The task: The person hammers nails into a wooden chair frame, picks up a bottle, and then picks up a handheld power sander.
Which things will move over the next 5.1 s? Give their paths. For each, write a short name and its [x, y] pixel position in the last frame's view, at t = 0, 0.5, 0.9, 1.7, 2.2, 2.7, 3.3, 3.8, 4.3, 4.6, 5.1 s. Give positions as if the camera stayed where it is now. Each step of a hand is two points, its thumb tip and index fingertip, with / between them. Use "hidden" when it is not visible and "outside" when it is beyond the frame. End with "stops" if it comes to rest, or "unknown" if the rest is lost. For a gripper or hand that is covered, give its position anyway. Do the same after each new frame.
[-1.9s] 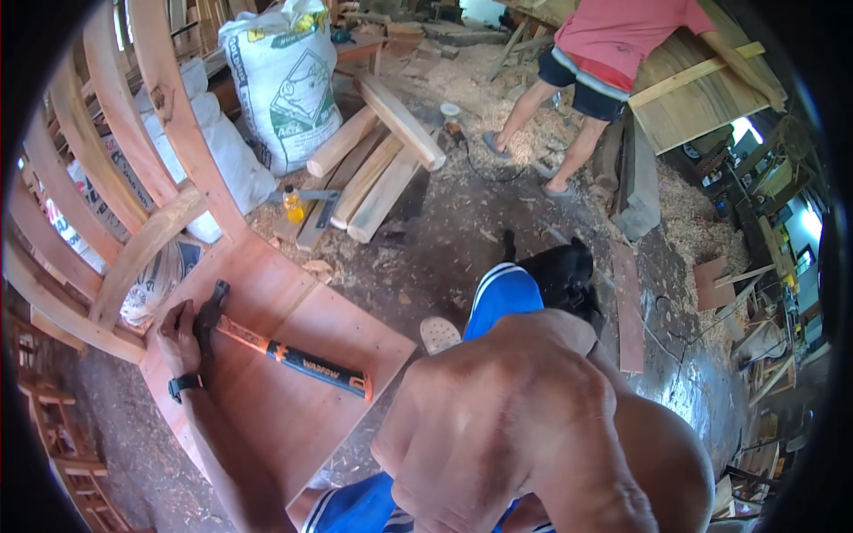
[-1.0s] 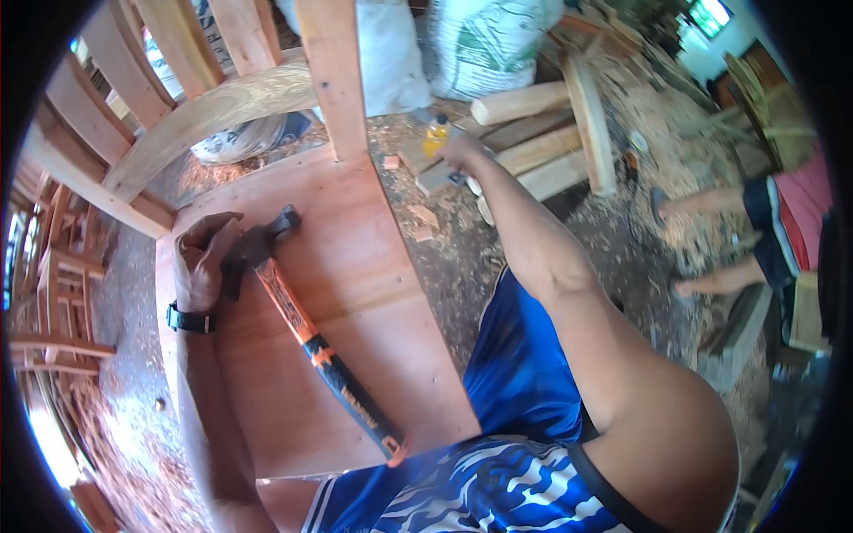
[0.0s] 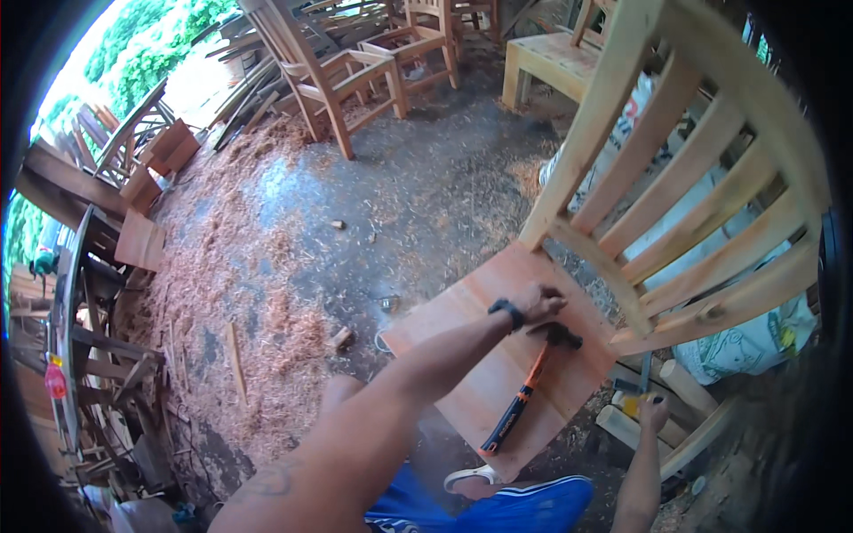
small bottle of yellow drink: [636, 404] hidden hidden [161, 444] [96, 400] [65, 366] [85, 353] hidden hidden hidden hidden
black bottle cap: [657, 400] hidden hidden [139, 423] [79, 388] [53, 361] [69, 347] hidden hidden hidden hidden
left hand: [548, 305]/[546, 301] [283, 475]/[281, 465] [218, 501]/[225, 502] [172, 486]/[180, 484] [100, 475]/[105, 474] [90, 490]/[96, 497] unknown
right hand: [639, 396]/[655, 394] [597, 509]/[610, 498] [552, 417]/[559, 396] [179, 441]/[168, 414] [97, 399]/[94, 382] [65, 368]/[62, 362] [82, 356]/[81, 354] unknown

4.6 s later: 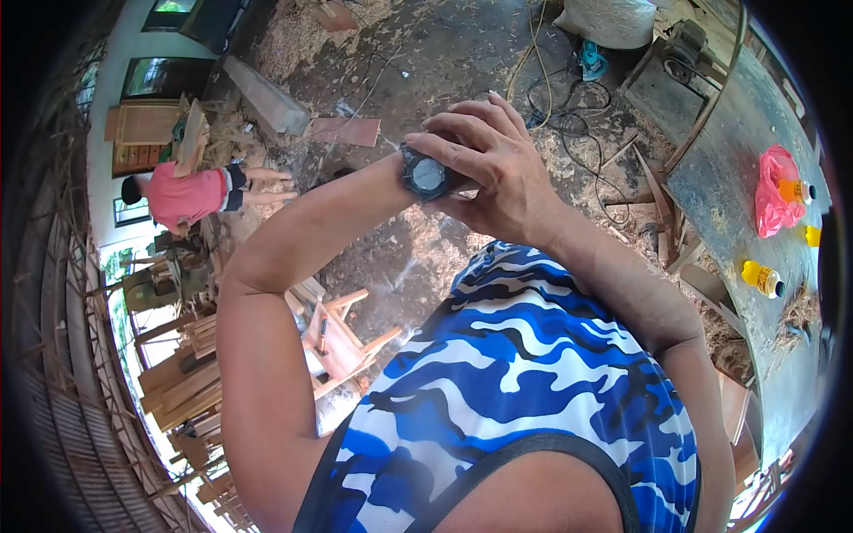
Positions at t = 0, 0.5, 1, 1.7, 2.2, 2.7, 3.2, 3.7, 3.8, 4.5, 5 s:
small bottle of yellow drink: [760, 278] [760, 278] hidden hidden hidden [562, 208] [308, 244] [241, 314] [238, 312] [218, 310] [213, 314]
black bottle cap: [780, 288] [780, 288] hidden hidden hidden [583, 191] [308, 238] [262, 276] [255, 282] [219, 315] [215, 318]
left hand: [512, 176]/[511, 171] [528, 167]/[527, 161] [530, 232]/[527, 227] outside [293, 532]/[367, 529] [210, 428]/[224, 422] [225, 347]/[222, 340] [238, 322]/[233, 321] [233, 322]/[227, 320] [209, 313]/[208, 314] [203, 314]/[203, 323]
right hand: [442, 198]/[412, 143] [479, 190]/[448, 127] [655, 263]/[665, 246] [648, 233]/[659, 220] [658, 223]/[670, 212] [537, 219]/[549, 198] [308, 268]/[304, 240] [251, 321]/[238, 320] [246, 321]/[234, 323] [226, 314]/[218, 309] [218, 319]/[214, 316]

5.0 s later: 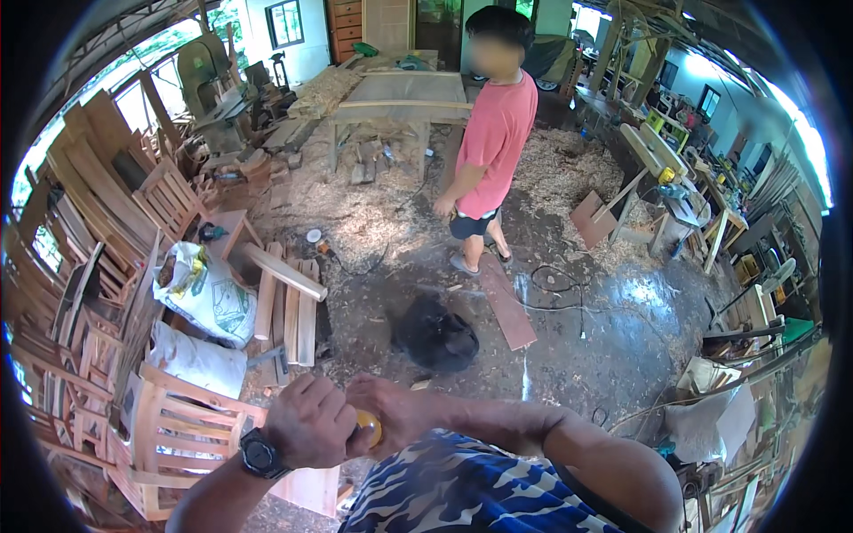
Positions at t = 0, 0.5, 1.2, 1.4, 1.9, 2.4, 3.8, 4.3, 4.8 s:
small bottle of yellow drink: [364, 429] [370, 429] [372, 410] [380, 423] [383, 429] [393, 433] [394, 400] [408, 403] [417, 427]
left hand: [374, 430]/[335, 428] [379, 430]/[339, 424] [375, 403]/[345, 407] [387, 431]/[352, 423] [386, 437]/[352, 431] [399, 436]/[359, 433] [403, 397]/[366, 388] [416, 425]/[381, 402] [415, 441]/[387, 417]
right hand: [366, 448]/[351, 424] [378, 449]/[357, 419] [371, 430]/[353, 403] [379, 443]/[356, 427] [377, 453]/[362, 441] [384, 456]/[365, 441] [387, 432]/[370, 403] [402, 432]/[389, 398] [412, 451]/[389, 418]

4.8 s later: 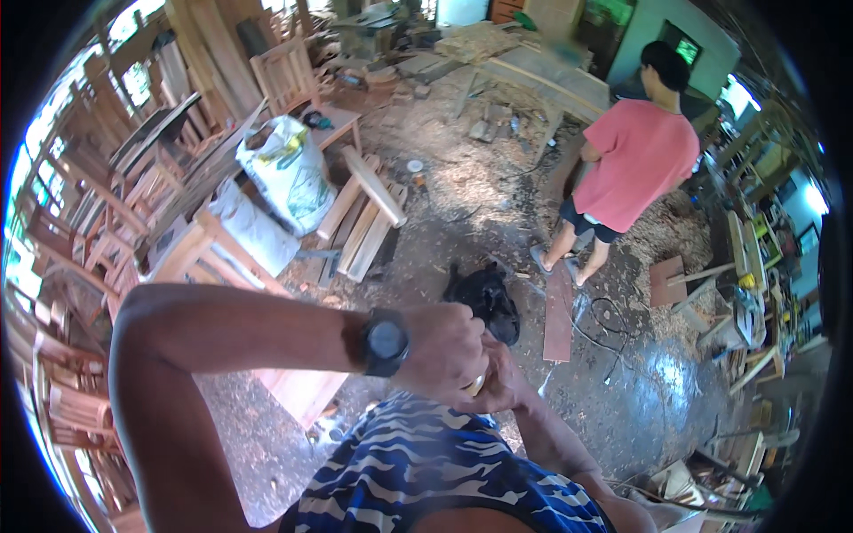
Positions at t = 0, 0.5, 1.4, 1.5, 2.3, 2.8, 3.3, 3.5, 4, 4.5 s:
small bottle of yellow drink: [475, 381] [466, 340] [475, 313] [483, 308] [639, 334] [714, 301] [773, 289] [784, 289] [801, 284] [808, 276]
black bottle cap: hidden [454, 325] [352, 293] [351, 296] hidden hidden [398, 358] [399, 354] [416, 353] [417, 352]
left hand: [469, 394]/[454, 359] [474, 320]/[434, 324] [341, 271]/[351, 290] [344, 285]/[351, 295] [403, 368]/[401, 369] [406, 362]/[397, 366] [416, 359]/[406, 360] [403, 366]/[401, 353] [426, 359]/[418, 354] [413, 363]/[422, 347]
right hand: [454, 402]/[451, 361] [441, 350]/[465, 322] [447, 332]/[465, 287] [455, 326]/[473, 281] [596, 362]/[646, 292] [649, 286]/[703, 305] [715, 245]/[774, 281] [728, 235]/[786, 277] [763, 253]/[802, 291] [779, 252]/[807, 287]

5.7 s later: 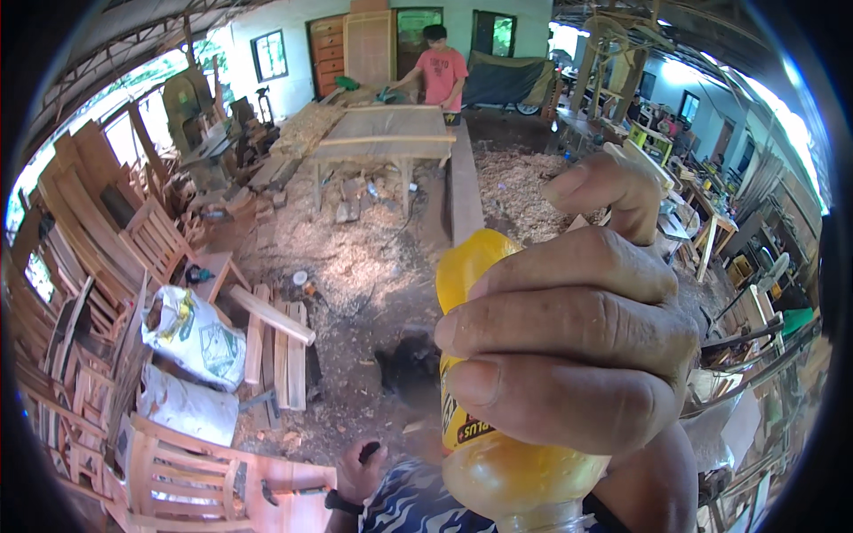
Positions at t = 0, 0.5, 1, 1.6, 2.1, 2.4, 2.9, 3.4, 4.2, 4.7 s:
small bottle of yellow drink: [507, 386] [393, 414] [371, 464] outside outside outside outside hidden hidden hidden
black bottle cap: [369, 452] [356, 439] [363, 476] outside outside outside hidden hidden hidden hidden
left hand: [382, 451]/[375, 444] [372, 440]/[353, 430] [371, 472]/[355, 475] outside outside outside unknown
right hand: [434, 396]/[469, 386] [389, 435]/[375, 407] [383, 476]/[359, 462] outside outside outside outside unknown

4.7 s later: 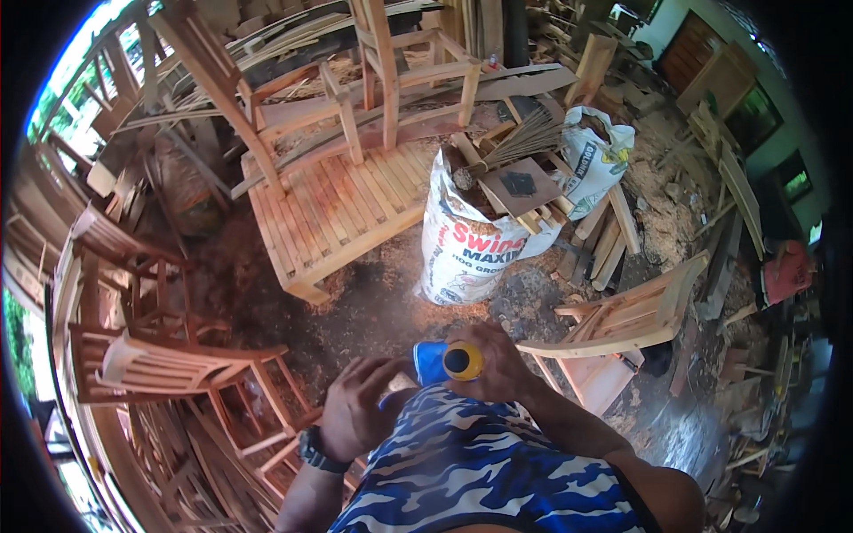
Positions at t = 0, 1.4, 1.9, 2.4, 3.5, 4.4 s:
small bottle of yellow drink: [462, 361] [459, 163] [441, 141] [450, 142] [458, 269] [346, 363]
black bottle cap: [457, 360] hidden hidden [445, 124] [479, 240] [353, 363]
left hand: [408, 393]/[403, 360] [446, 165]/[452, 150] [431, 137]/[437, 124] [444, 135]/[457, 121] [469, 262]/[476, 249] [341, 365]/[359, 364]
right hand: [450, 383]/[450, 342] [434, 182]/[457, 156] [421, 159]/[443, 135] [433, 160]/[460, 139] [433, 265]/[464, 285] [333, 347]/[346, 375]

